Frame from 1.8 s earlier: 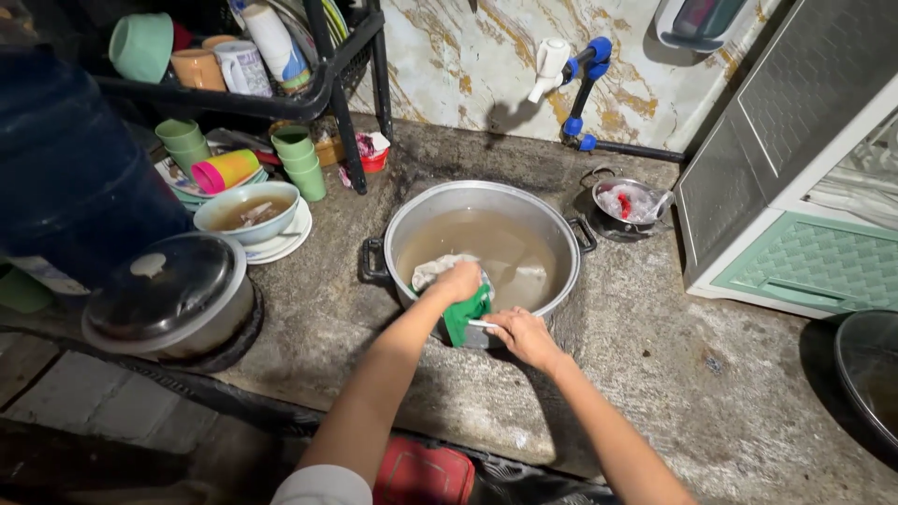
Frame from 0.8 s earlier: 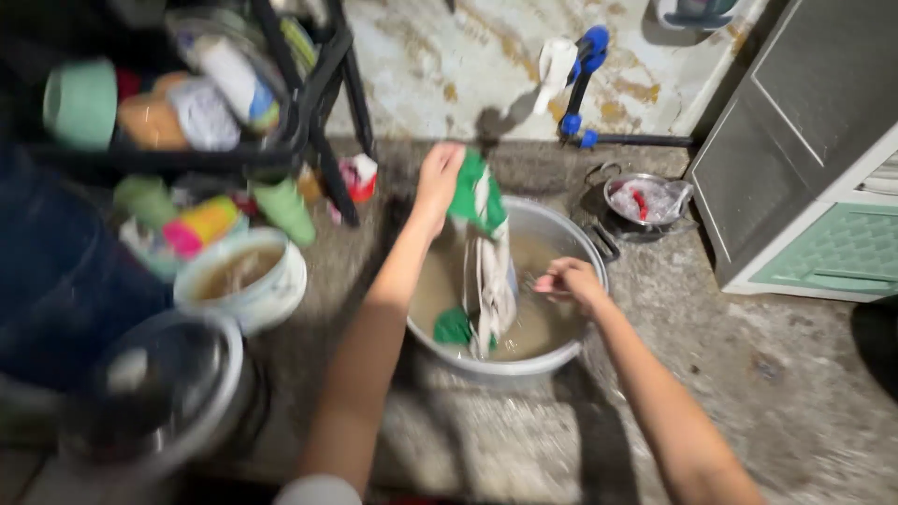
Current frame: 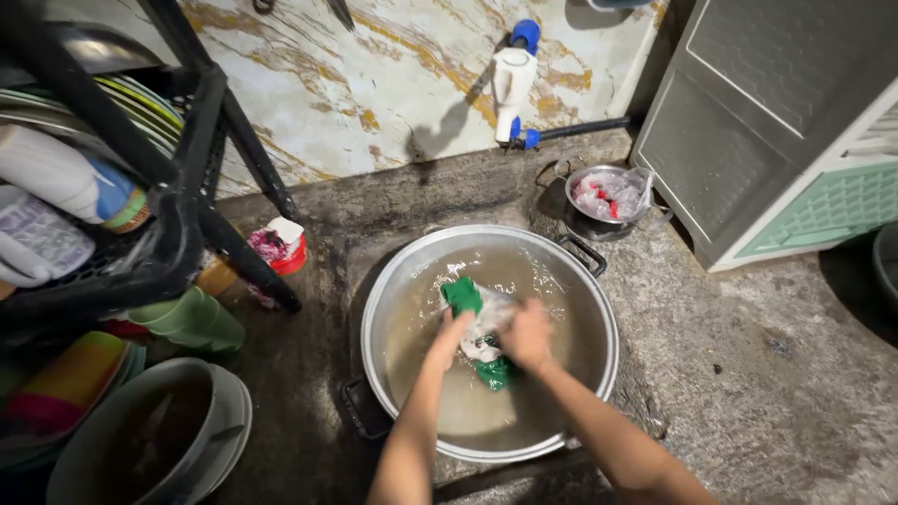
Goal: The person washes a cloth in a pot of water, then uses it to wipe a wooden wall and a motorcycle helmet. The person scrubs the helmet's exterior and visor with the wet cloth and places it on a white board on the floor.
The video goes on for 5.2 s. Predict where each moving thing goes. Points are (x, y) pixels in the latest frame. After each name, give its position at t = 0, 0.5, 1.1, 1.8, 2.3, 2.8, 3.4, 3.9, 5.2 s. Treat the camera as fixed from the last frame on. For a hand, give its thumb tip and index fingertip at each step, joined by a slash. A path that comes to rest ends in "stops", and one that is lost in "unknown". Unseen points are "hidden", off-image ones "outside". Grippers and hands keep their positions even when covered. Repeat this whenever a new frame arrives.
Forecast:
white and green printed cloth: (483, 328) (496, 360) (475, 329) (488, 336) (481, 339) (475, 311) (534, 300) (483, 320) (481, 352)
left hand: (471, 312)/(461, 298) (477, 297)/(489, 309) (451, 312)/(448, 305) (472, 335)/(442, 305) (437, 286)/(446, 291) (404, 245)/(409, 244) (467, 345)/(466, 347) (456, 258)/(460, 254) (439, 312)/(464, 309)
right hand: (501, 325)/(509, 311) (509, 300)/(517, 303) (481, 329)/(482, 317) (509, 332)/(529, 303) (491, 376)/(495, 349) (522, 265)/(542, 264) (578, 209)/(586, 198) (486, 355)/(479, 323) (417, 366)/(423, 354)

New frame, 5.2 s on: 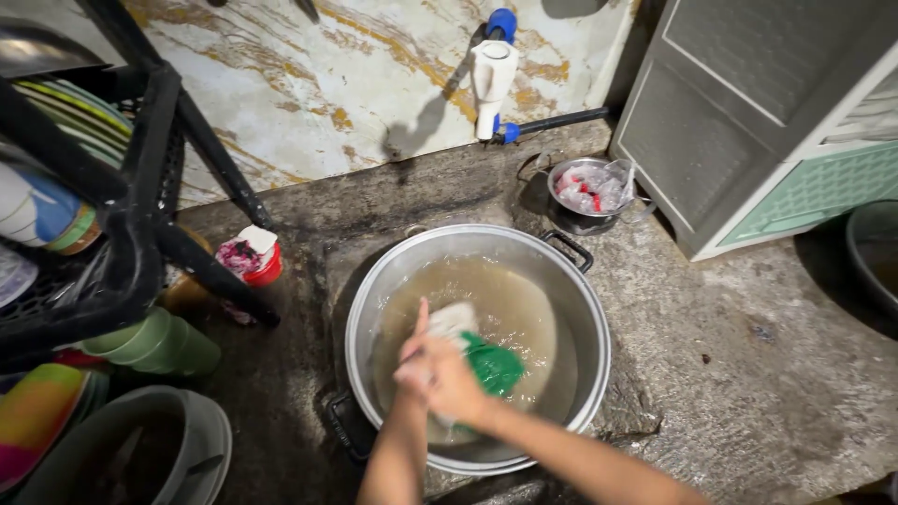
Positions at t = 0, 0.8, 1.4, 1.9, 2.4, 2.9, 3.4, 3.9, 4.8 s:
white and green printed cloth: (473, 356) (456, 363) (471, 368) (486, 390) (478, 365) (462, 369) (469, 370) (480, 341) (470, 368)
left hand: (427, 316)/(452, 311) (441, 310)/(452, 315) (432, 326)/(413, 319) (456, 318)/(467, 311) (433, 292)/(438, 287) (464, 369)/(454, 325) (466, 297)/(467, 295) (363, 237)/(363, 233) (464, 348)/(436, 314)
right hand: (409, 377)/(413, 364) (451, 319)/(455, 319) (509, 325)/(521, 318) (460, 309)/(471, 326) (487, 294)/(493, 308) (513, 406)/(492, 387) (493, 384)/(504, 329) (562, 347)/(548, 318) (513, 333)/(506, 313)

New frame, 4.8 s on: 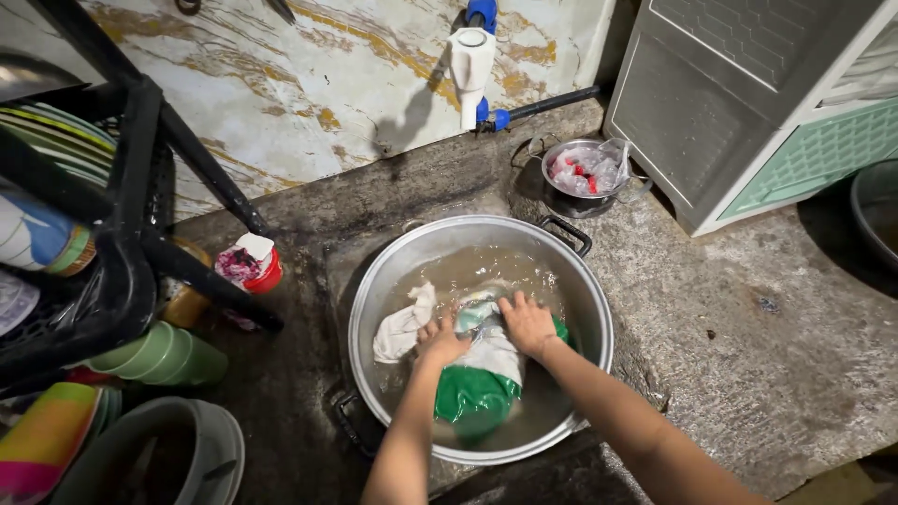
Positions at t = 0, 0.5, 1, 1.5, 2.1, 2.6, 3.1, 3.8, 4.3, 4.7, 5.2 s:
white and green printed cloth: (474, 358) (468, 344) (480, 348) (475, 335) (473, 337) (479, 336) (489, 326) (470, 319) (473, 335) (493, 319) (499, 311)
left hand: (467, 339)/(437, 307) (433, 335)/(454, 316) (444, 325)/(458, 322) (462, 324)/(438, 297) (439, 342)/(457, 323) (447, 321)/(466, 317) (493, 353)/(470, 323) (421, 281)/(428, 280) (438, 327)/(449, 307) (463, 318)/(479, 317) (478, 300)/(460, 296)
right hand: (514, 321)/(506, 301) (404, 378)/(423, 378) (420, 353)/(433, 365) (507, 307)/(533, 290) (417, 369)/(431, 370) (436, 344)/(442, 355) (518, 345)/(518, 310) (523, 329)/(507, 288) (410, 382)/(423, 382) (453, 335)/(462, 336) (518, 305)/(536, 284)

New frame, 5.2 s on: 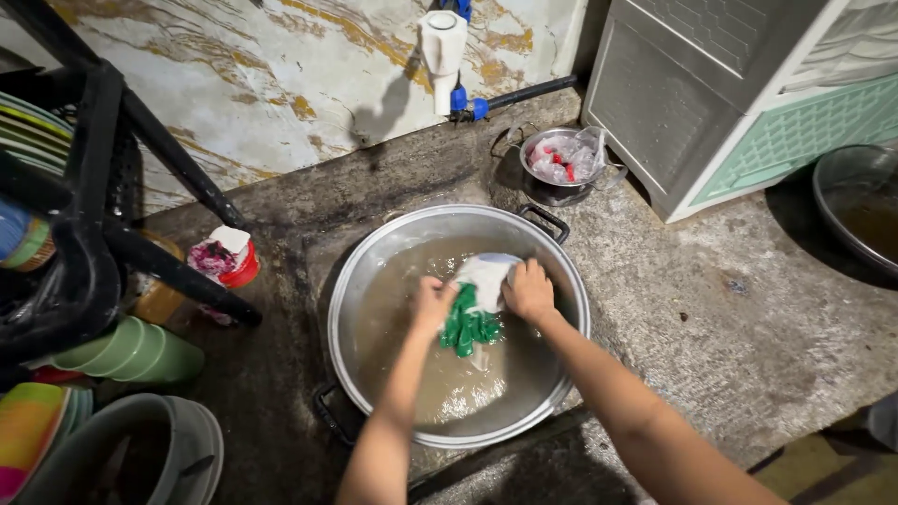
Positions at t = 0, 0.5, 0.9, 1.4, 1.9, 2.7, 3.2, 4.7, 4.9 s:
white and green printed cloth: (478, 297) (484, 299) (467, 322) (459, 319) (474, 333) (451, 298) (451, 329) (458, 315) (470, 279)
left hand: (458, 288)/(440, 284) (445, 304)/(451, 301) (446, 297)/(460, 299) (447, 312)/(427, 302) (433, 313)/(441, 298) (386, 269)/(374, 255) (436, 341)/(400, 311) (465, 345)/(432, 289) (457, 298)/(448, 266)
right hand: (497, 292)/(514, 270) (457, 308)/(472, 306) (450, 308)/(451, 301) (480, 328)/(481, 297) (404, 337)/(418, 339) (526, 238)/(538, 218) (482, 323)/(483, 295) (454, 259)/(441, 244) (519, 212)/(517, 200)

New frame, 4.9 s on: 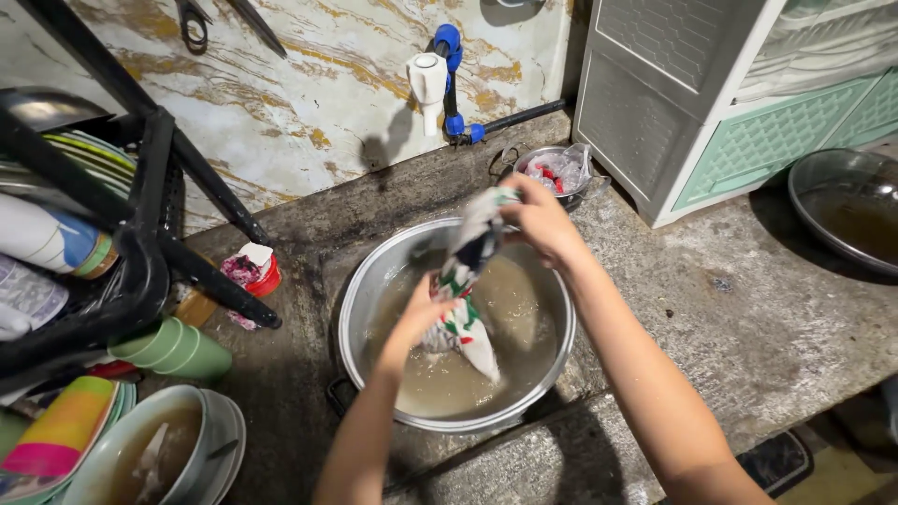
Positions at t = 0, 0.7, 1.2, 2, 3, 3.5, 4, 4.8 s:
white and green printed cloth: (466, 281) (462, 289) (469, 306) (450, 307) (469, 336) (485, 309) (753, 323) hidden
left hand: (457, 301)/(448, 273) (425, 273)/(436, 238) (436, 268)/(451, 274) (446, 267)/(461, 275) (503, 303)/(489, 311) (485, 271)/(487, 288) (799, 286)/(782, 297) unknown
right hand: (503, 217)/(501, 206) (492, 270)/(472, 283) (491, 282)/(468, 290) (445, 290)/(451, 291) (424, 372)/(418, 363) (494, 327)/(502, 317) (813, 314)/(742, 308) unknown

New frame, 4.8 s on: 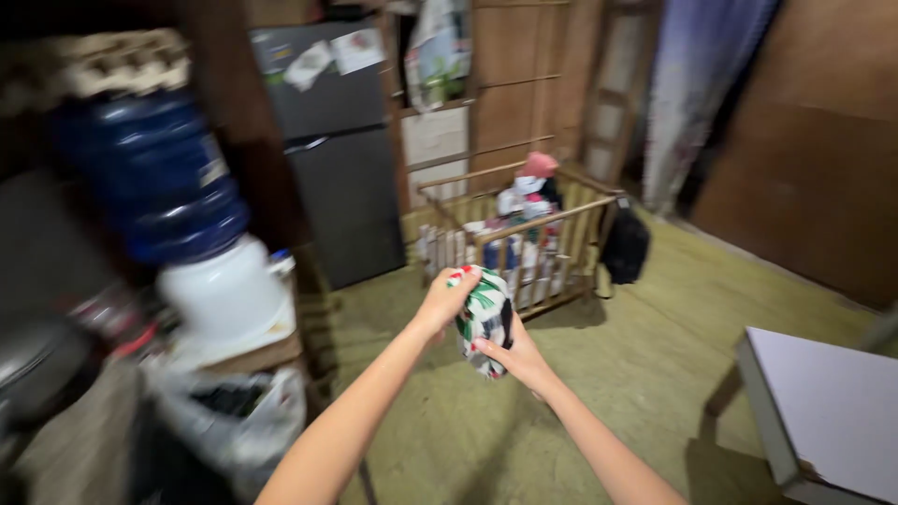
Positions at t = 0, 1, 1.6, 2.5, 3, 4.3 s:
white and green printed cloth: (484, 320) (638, 197) (726, 165) (863, 179) outside outside
left hand: (476, 272)/(473, 280) (654, 169)/(662, 175) (734, 148)/(731, 153) (878, 160)/(885, 167) outside outside/(891, 310)
right hand: (477, 343)/(491, 302) (640, 209)/(645, 203) (725, 168)/(724, 169) (850, 183)/(867, 186) outside outside

